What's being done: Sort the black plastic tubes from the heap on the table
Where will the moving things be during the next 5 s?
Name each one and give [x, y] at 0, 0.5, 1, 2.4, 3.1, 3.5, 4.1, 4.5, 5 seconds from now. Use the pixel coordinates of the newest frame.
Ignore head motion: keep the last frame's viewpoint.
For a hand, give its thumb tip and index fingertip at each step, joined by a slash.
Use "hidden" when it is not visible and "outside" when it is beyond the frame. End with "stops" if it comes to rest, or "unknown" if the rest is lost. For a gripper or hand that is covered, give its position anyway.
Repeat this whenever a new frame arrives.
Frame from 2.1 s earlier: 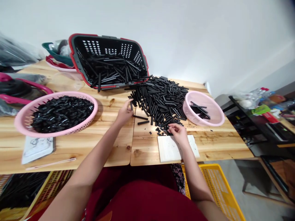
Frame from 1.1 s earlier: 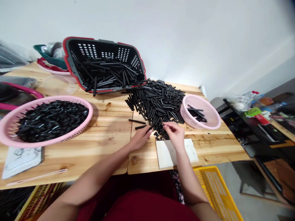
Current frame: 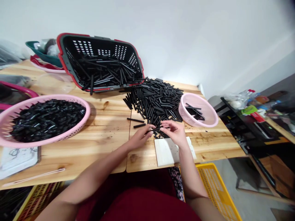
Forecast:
thin black plastic tube: [156, 128] [150, 128] [143, 126] [148, 129] stops
left hand: [153, 133]/[156, 128] [151, 131]/[154, 127] [148, 126]/[149, 122] [151, 130]/[153, 126] stops
right hand: [161, 129]/[160, 123] [157, 129]/[158, 122] [158, 134]/[157, 135] [158, 130]/[156, 126] [157, 129]/[157, 127] [158, 129]/[158, 128] [156, 128]/[158, 127] [155, 129]/[154, 127] [154, 129]/[156, 123]

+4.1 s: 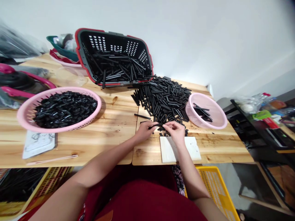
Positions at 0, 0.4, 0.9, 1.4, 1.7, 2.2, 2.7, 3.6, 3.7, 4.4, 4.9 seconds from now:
thin black plastic tube: [155, 125] [155, 125] [155, 126] [155, 127] [158, 129] [166, 126] [168, 125] [161, 129] [161, 129] [158, 126] [162, 128]
black plastic tube barrel: [146, 122] [146, 122] [146, 122] [146, 122] [146, 122] [146, 122] [150, 121] [153, 127] [153, 127] [150, 118] [160, 129]
left hand: [157, 127]/[159, 123] [157, 126]/[159, 123] [158, 127]/[160, 124] [158, 128]/[160, 125] [159, 130]/[160, 128] [139, 118]/[142, 117] [150, 123]/[149, 122] [159, 132]/[160, 128] [159, 131]/[160, 128] [155, 122]/[155, 121] [163, 131]/[160, 136]
right hand: [164, 125]/[165, 124] [163, 126]/[161, 124] [161, 126]/[163, 120] [160, 129]/[160, 125] [162, 131]/[161, 128] [170, 128]/[171, 127] [175, 130]/[175, 127] [164, 131]/[165, 129] [164, 132]/[165, 129] [161, 131]/[161, 129] [162, 124]/[159, 126]

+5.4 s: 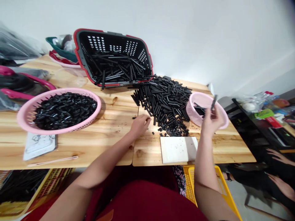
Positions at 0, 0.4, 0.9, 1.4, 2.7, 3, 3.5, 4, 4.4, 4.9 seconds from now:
thin black plastic tube: [140, 117] [140, 117] [148, 117] [155, 127] [166, 133] [165, 138] [156, 137] [155, 135] [154, 138] [157, 135]
left hand: [150, 120]/[149, 122] [154, 125]/[155, 124] [144, 120]/[145, 119] [158, 125]/[157, 126] [159, 127]/[158, 126] [159, 128]/[158, 127] [159, 129]/[158, 128] [160, 128]/[158, 129] [158, 126]/[158, 129] [160, 130]/[160, 129]
right hand: [207, 110]/[209, 107] [171, 126]/[169, 124] [169, 131]/[168, 128] [166, 129]/[168, 128] [189, 162]/[188, 164] [173, 134]/[174, 134] [169, 129]/[166, 128] [165, 127]/[167, 127] [165, 127]/[167, 126] [163, 128]/[164, 127]

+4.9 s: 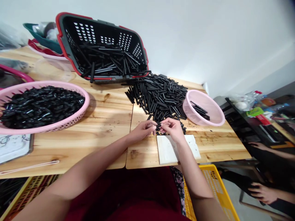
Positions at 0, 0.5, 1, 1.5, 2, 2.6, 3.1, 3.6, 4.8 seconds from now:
left hand: [157, 127]/[157, 127] [157, 128]/[159, 124] [156, 126]/[158, 123] [156, 126]/[158, 121] [156, 126]/[158, 123] [157, 128]/[158, 123] [157, 129]/[158, 125] [157, 130]/[158, 127] [155, 124]/[155, 123]
right hand: [160, 125]/[161, 124] [161, 126]/[161, 126] [161, 124]/[163, 125] [162, 123]/[163, 123] [159, 125]/[160, 124] [158, 127]/[158, 123] [160, 124]/[159, 125] [158, 128]/[159, 126] [155, 122]/[156, 119]

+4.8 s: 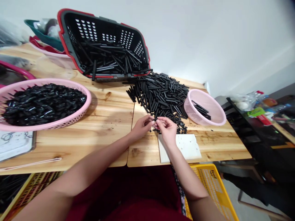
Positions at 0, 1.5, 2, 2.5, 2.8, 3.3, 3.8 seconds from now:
thin black plastic tube: [154, 120] [162, 124] [175, 122] [175, 122] [172, 123] [173, 123] [167, 132]
black plastic tube barrel: hidden [150, 117] [153, 116] [157, 118] [159, 121] [160, 121] [157, 128]
left hand: [156, 122]/[156, 122] [151, 119]/[150, 117] [149, 117]/[150, 116] [152, 120]/[153, 118] [154, 122]/[154, 119] [155, 123]/[154, 120] [159, 130]/[157, 126]
right hand: [157, 121]/[157, 118] [169, 126]/[169, 124] [184, 127]/[184, 124] [185, 127]/[185, 124] [178, 127]/[178, 124] [179, 127]/[178, 124] [172, 133]/[172, 129]

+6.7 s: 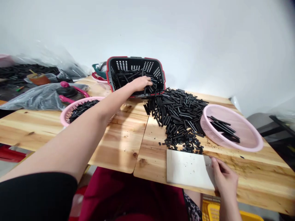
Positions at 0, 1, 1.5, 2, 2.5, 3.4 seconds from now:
handful of black plastic tubes: [151, 85] [147, 116] [149, 125] stops
black plastic tube: hidden hidden hidden [155, 134] [158, 134] [165, 134]
left hand: [146, 87]/[151, 87] [144, 119]/[149, 113] [147, 121]/[144, 116] [157, 127]/[154, 126] [159, 132]/[156, 129] [165, 135]/[164, 134]
right hand: [212, 159]/[212, 158] [191, 152]/[190, 150] [184, 144]/[182, 141] [176, 141]/[176, 141] [170, 138]/[173, 138] [175, 134]/[175, 132]

